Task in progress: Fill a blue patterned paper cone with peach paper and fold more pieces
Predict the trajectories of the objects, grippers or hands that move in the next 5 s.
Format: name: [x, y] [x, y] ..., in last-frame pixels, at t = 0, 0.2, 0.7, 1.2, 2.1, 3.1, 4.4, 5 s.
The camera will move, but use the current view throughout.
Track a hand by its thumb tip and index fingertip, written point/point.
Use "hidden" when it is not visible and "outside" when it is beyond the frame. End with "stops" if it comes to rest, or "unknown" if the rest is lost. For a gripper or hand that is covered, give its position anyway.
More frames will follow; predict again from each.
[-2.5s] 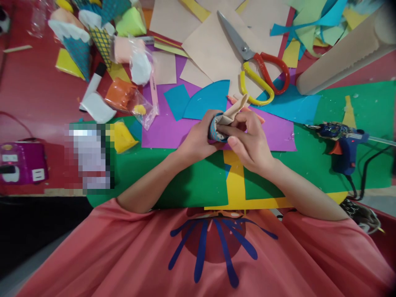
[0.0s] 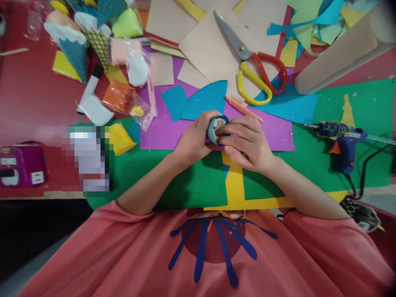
blue patterned paper cone: [215, 131] [217, 134] [217, 132] [221, 136] [222, 141] [217, 141] [231, 128] [220, 130]
crumpled peach paper: [218, 126] [219, 127] [221, 127] [227, 129] [239, 133] [223, 140] [232, 126] [222, 134]
left hand: [223, 138]/[223, 118] [227, 141]/[226, 123] [227, 141]/[225, 119] [222, 139]/[227, 124] [230, 153]/[232, 127] [231, 151]/[229, 131] [227, 144]/[229, 114] [220, 129]/[218, 116]
right hand: [224, 146]/[217, 145] [221, 141]/[222, 145] [222, 137]/[218, 136] [223, 135]/[222, 128] [241, 131]/[239, 136] [233, 141]/[222, 134] [226, 126]/[216, 114] [223, 130]/[210, 114]

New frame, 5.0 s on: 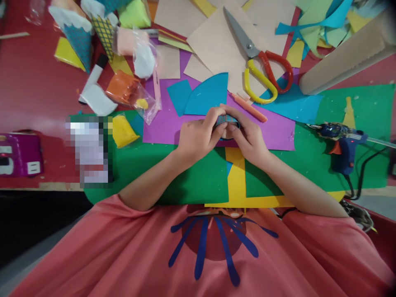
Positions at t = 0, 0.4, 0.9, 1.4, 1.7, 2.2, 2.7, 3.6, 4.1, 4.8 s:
blue patterned paper cone: [226, 125] [227, 124] [227, 124] [227, 124] [229, 123] [230, 127] [237, 122] [215, 122] [215, 121] [221, 128]
crumpled peach paper: [228, 130] [228, 129] [229, 128] [229, 129] [230, 127] [230, 131] [242, 122] [219, 120] [221, 120] [224, 124]
left hand: [226, 125]/[223, 112] [226, 128]/[224, 112] [225, 134]/[223, 111] [223, 134]/[223, 111] [223, 131]/[226, 112] [223, 130]/[227, 117] [237, 142]/[236, 112] [226, 124]/[222, 113] [224, 124]/[220, 111] [218, 135]/[219, 121]
right hand: [229, 126]/[217, 109] [232, 126]/[220, 107] [233, 131]/[220, 106] [234, 133]/[219, 105] [236, 128]/[223, 103] [236, 126]/[222, 112] [242, 115]/[235, 109] [228, 142]/[218, 134] [229, 138]/[220, 136] [226, 136]/[219, 130]

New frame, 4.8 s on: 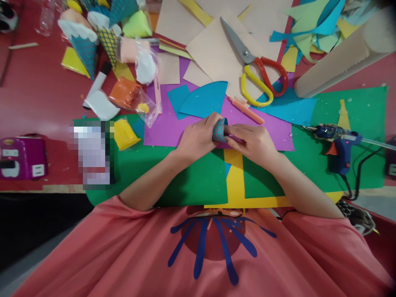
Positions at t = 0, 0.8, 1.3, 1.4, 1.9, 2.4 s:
dark blue hot glue gun: [340, 143] [340, 143] [343, 137] [351, 136] [338, 119] [252, 98]
left hand: [217, 137]/[218, 124] [232, 146]/[228, 126] [227, 143]/[225, 118] [224, 141]/[223, 115] [218, 135]/[228, 111] [220, 135]/[220, 116]
right hand: [224, 138]/[218, 133] [300, 143]/[296, 130] [326, 152]/[338, 151] [332, 153]/[339, 150] [315, 137]/[322, 128] [247, 112]/[252, 122]

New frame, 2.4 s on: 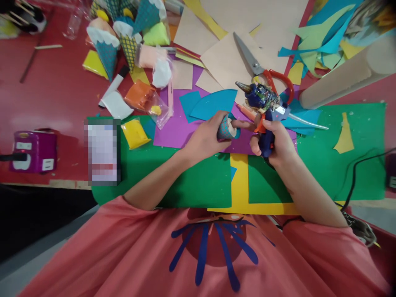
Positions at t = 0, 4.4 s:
blue patterned paper cone: [226, 128] [223, 120]
crumpled peach paper: [231, 128] [224, 119]
left hand: [228, 140]/[230, 121] [228, 129]/[228, 110]

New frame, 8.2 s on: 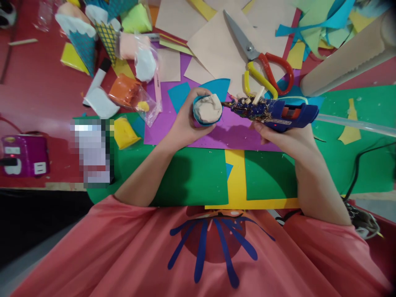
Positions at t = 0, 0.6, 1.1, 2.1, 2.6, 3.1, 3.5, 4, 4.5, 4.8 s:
blue patterned paper cone: [207, 112] [216, 113] [218, 116] [218, 123] [219, 125] [221, 126] [220, 119] [221, 123] [221, 126] [222, 127]
crumpled peach paper: [208, 109] [217, 110] [221, 114] [221, 124] [219, 126] [220, 127] [220, 118] [220, 123] [221, 127] [222, 128]
dark blue hot glue gun: hidden [371, 125] [366, 126] [351, 130] stops
left hand: [217, 122]/[210, 97] [219, 124]/[217, 102] [218, 127]/[217, 102] [223, 131]/[226, 111] [228, 137]/[229, 111] [229, 143]/[225, 107] [224, 131]/[216, 101] [226, 137]/[225, 109] [227, 142]/[223, 110] [228, 143]/[224, 112]

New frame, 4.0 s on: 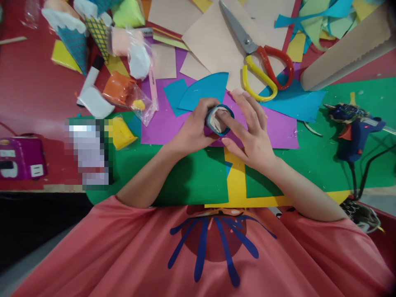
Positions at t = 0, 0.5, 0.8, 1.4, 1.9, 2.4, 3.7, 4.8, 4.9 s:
right hand: [221, 139]/[214, 114] [221, 142]/[214, 118] [217, 144]/[212, 122] [222, 141]/[214, 115] [220, 142]/[212, 118] [228, 139]/[216, 119] [233, 138]/[219, 120] [224, 143]/[215, 125] [223, 143]/[215, 126]

